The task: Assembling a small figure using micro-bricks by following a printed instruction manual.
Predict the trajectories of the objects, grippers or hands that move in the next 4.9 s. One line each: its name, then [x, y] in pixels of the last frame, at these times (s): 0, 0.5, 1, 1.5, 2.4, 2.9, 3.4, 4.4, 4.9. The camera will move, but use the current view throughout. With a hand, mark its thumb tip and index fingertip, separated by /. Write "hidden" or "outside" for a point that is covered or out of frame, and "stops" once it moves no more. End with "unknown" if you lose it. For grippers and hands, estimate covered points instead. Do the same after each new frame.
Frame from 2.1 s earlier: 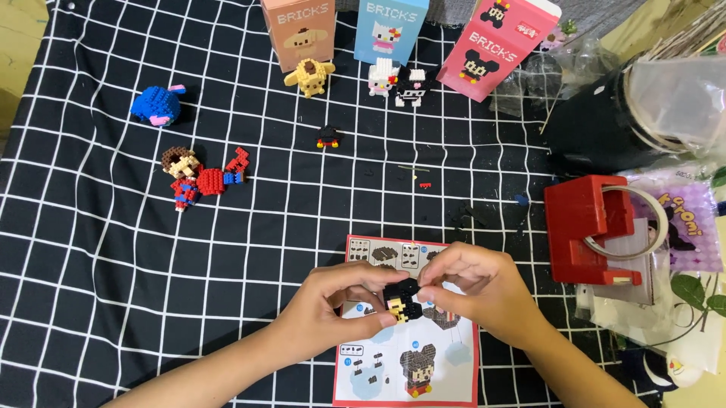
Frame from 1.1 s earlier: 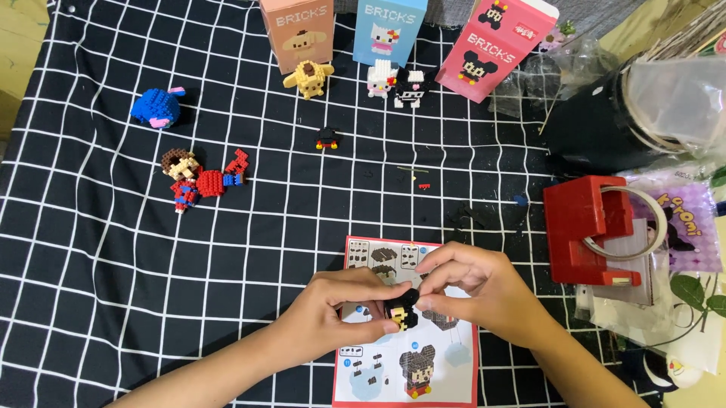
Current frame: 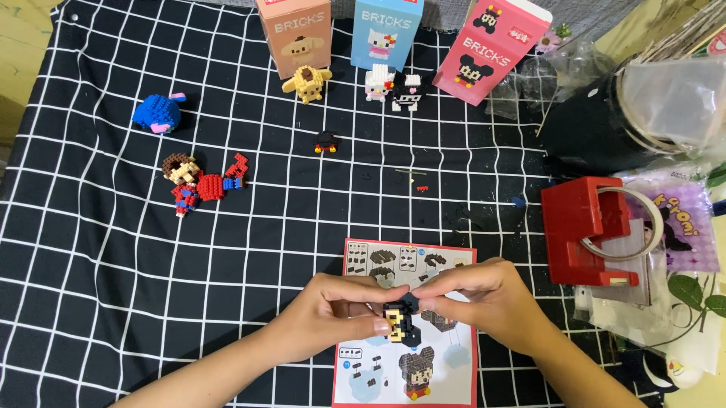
black and tan micro-brick mouse head: [402, 321] [397, 286] [400, 271] [410, 263] [397, 258] [392, 259] [393, 250] [369, 225] [369, 225]
left hand: [388, 328]/[409, 289] [390, 304]/[398, 245] [398, 298]/[399, 247] [403, 282]/[410, 244] [386, 266]/[397, 254] [383, 265]/[382, 269] [379, 252]/[385, 242] [354, 220]/[361, 211] [353, 220]/[360, 214]
right hand: [426, 308]/[416, 292] [442, 268]/[431, 252] [409, 282]/[405, 246] [417, 274]/[413, 236] [413, 260]/[401, 252] [412, 263]/[404, 267] [425, 257]/[413, 243] [481, 213]/[468, 207] [443, 266]/[434, 252]

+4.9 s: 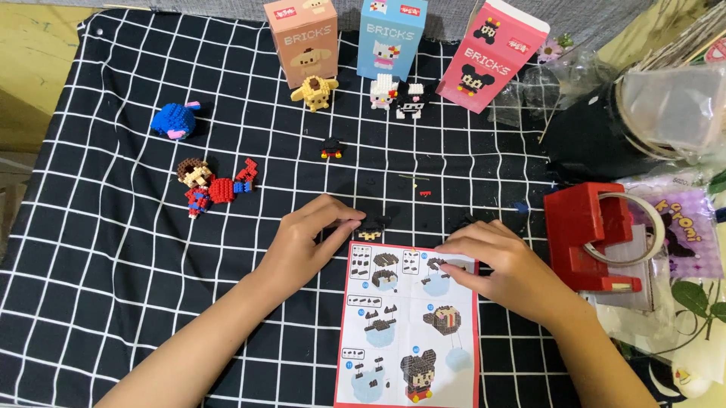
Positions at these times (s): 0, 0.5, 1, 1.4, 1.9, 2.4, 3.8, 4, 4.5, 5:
black and tan micro-brick mouse head: [371, 228] [371, 228] [371, 228] [379, 237] [379, 244] [378, 242] [372, 257] [370, 260] [368, 257] [373, 265]
red-bordered instruction sheet: [410, 325] [410, 325] [408, 326] [405, 305] [409, 299] [407, 300] [396, 315] stops
left hand: [357, 222]/[364, 217] [356, 220]/[361, 211] [356, 227]/[362, 213] [363, 242]/[372, 226] [374, 259]/[376, 238] [372, 262]/[379, 232] [365, 265]/[376, 252] [363, 269]/[375, 256] [362, 264]/[374, 253] [367, 272]/[379, 261]
right hand: [445, 268]/[436, 255] [444, 271]/[434, 255] [461, 266]/[446, 250] [459, 246]/[446, 234] [457, 242]/[450, 231] [453, 242]/[445, 229] [465, 232]/[459, 227] [472, 223]/[464, 217] [464, 260]/[447, 248] [442, 222]/[426, 221]

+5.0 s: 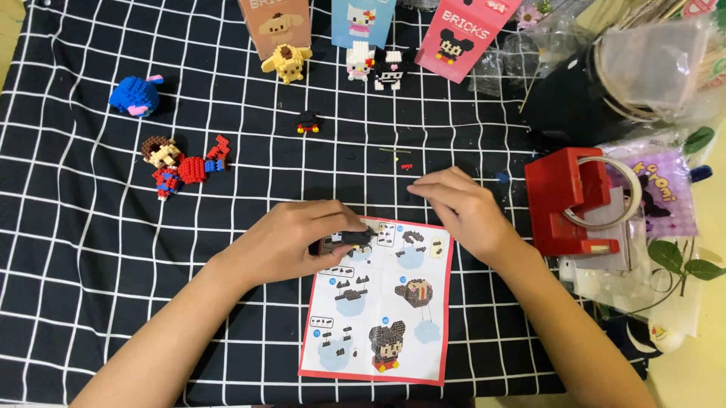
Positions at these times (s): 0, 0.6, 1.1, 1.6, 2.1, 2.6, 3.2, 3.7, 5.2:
black and tan micro-brick mouse head: [356, 239] [362, 236] [362, 236] [359, 231] [357, 225] [358, 224] [357, 223] [361, 225] [365, 230]
tiny black micro-brick: hidden hidden hidden hidden hidden [454, 191] [412, 235] [407, 231] [396, 245]
left hand: [350, 246]/[362, 234] [363, 274]/[368, 226] [381, 306]/[380, 255] [381, 286]/[385, 226] [352, 248]/[369, 209] [352, 239]/[366, 214] [361, 246]/[364, 201] [348, 232]/[375, 204] [362, 248]/[374, 213]
right hand: [425, 195]/[409, 194] [477, 207]/[471, 202] [460, 197]/[453, 194] [470, 189]/[467, 187] [465, 194]/[454, 192] [462, 197]/[452, 190] [422, 240]/[409, 236] [420, 234]/[406, 232] [408, 249]/[394, 247]

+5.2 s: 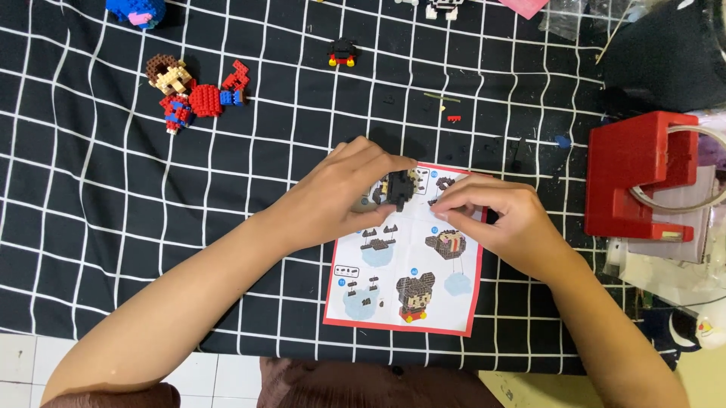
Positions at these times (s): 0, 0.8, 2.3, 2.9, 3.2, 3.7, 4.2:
tiny black micro-brick: [431, 207] [430, 207] [422, 206] hidden hidden hidden [415, 207]
left hand: [392, 207]/[412, 169] [390, 208]/[413, 163] [398, 222]/[417, 179] [394, 220]/[410, 180] [391, 219]/[412, 179] stops
right hand: [444, 213]/[429, 210] [444, 213]/[431, 211] [431, 211]/[425, 204] [427, 213]/[418, 217] [415, 216]/[411, 214] [430, 210]/[423, 210] [423, 210]/[423, 202]

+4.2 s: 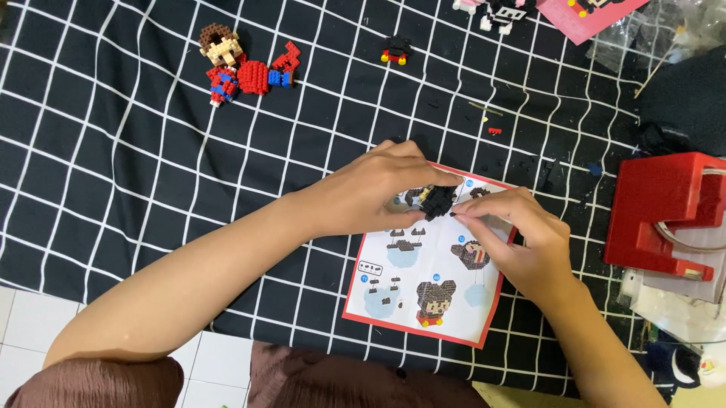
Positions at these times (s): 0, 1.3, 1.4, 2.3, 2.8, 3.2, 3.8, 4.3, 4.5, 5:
black and tan micro-brick mouse head: [437, 201] [434, 202] [434, 202] [436, 200] [436, 199] [437, 201] [435, 197] [418, 162] [429, 185] [427, 193]
left hand: [422, 218]/[457, 184] [422, 218]/[459, 185] [421, 219]/[458, 184] [423, 223]/[452, 183] [423, 224]/[453, 183] [424, 225]/[451, 185] [419, 214]/[462, 178] [405, 193]/[429, 130] [414, 212]/[443, 161] [409, 212]/[442, 179]
right hand: [458, 216]/[462, 208] [454, 212]/[452, 209] [456, 212]/[452, 213] [456, 215]/[474, 181] [458, 215]/[460, 178] [460, 212]/[465, 177] [500, 188]/[492, 180] [554, 154]/[540, 150] [526, 161]/[515, 162] [489, 173]/[485, 177]

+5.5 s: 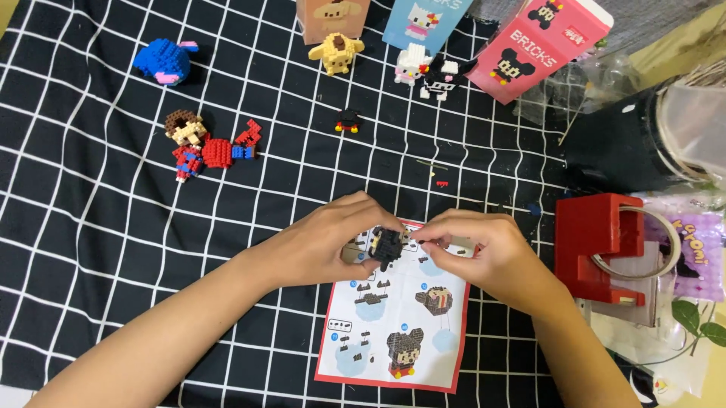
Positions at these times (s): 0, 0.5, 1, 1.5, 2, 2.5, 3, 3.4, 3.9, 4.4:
black and tan micro-brick mouse head: [387, 246] [387, 243] [388, 242] [387, 244] [390, 243] [391, 242] [394, 249] [396, 247] [397, 246] [403, 246]
left hand: [375, 264]/[401, 230] [377, 260]/[401, 227] [378, 263]/[401, 227] [380, 264]/[401, 226] [386, 267]/[402, 222] [389, 265]/[400, 222] [382, 266]/[416, 222] [380, 258]/[415, 225] [393, 273]/[424, 228] [392, 265]/[424, 231]
right hand: [428, 249]/[417, 246] [428, 252]/[416, 247] [425, 249]/[420, 243] [424, 252]/[421, 245] [421, 252]/[415, 244] [423, 254]/[419, 239] [419, 261]/[418, 260] [419, 255]/[418, 251] [419, 257]/[414, 250] [422, 252]/[417, 251]

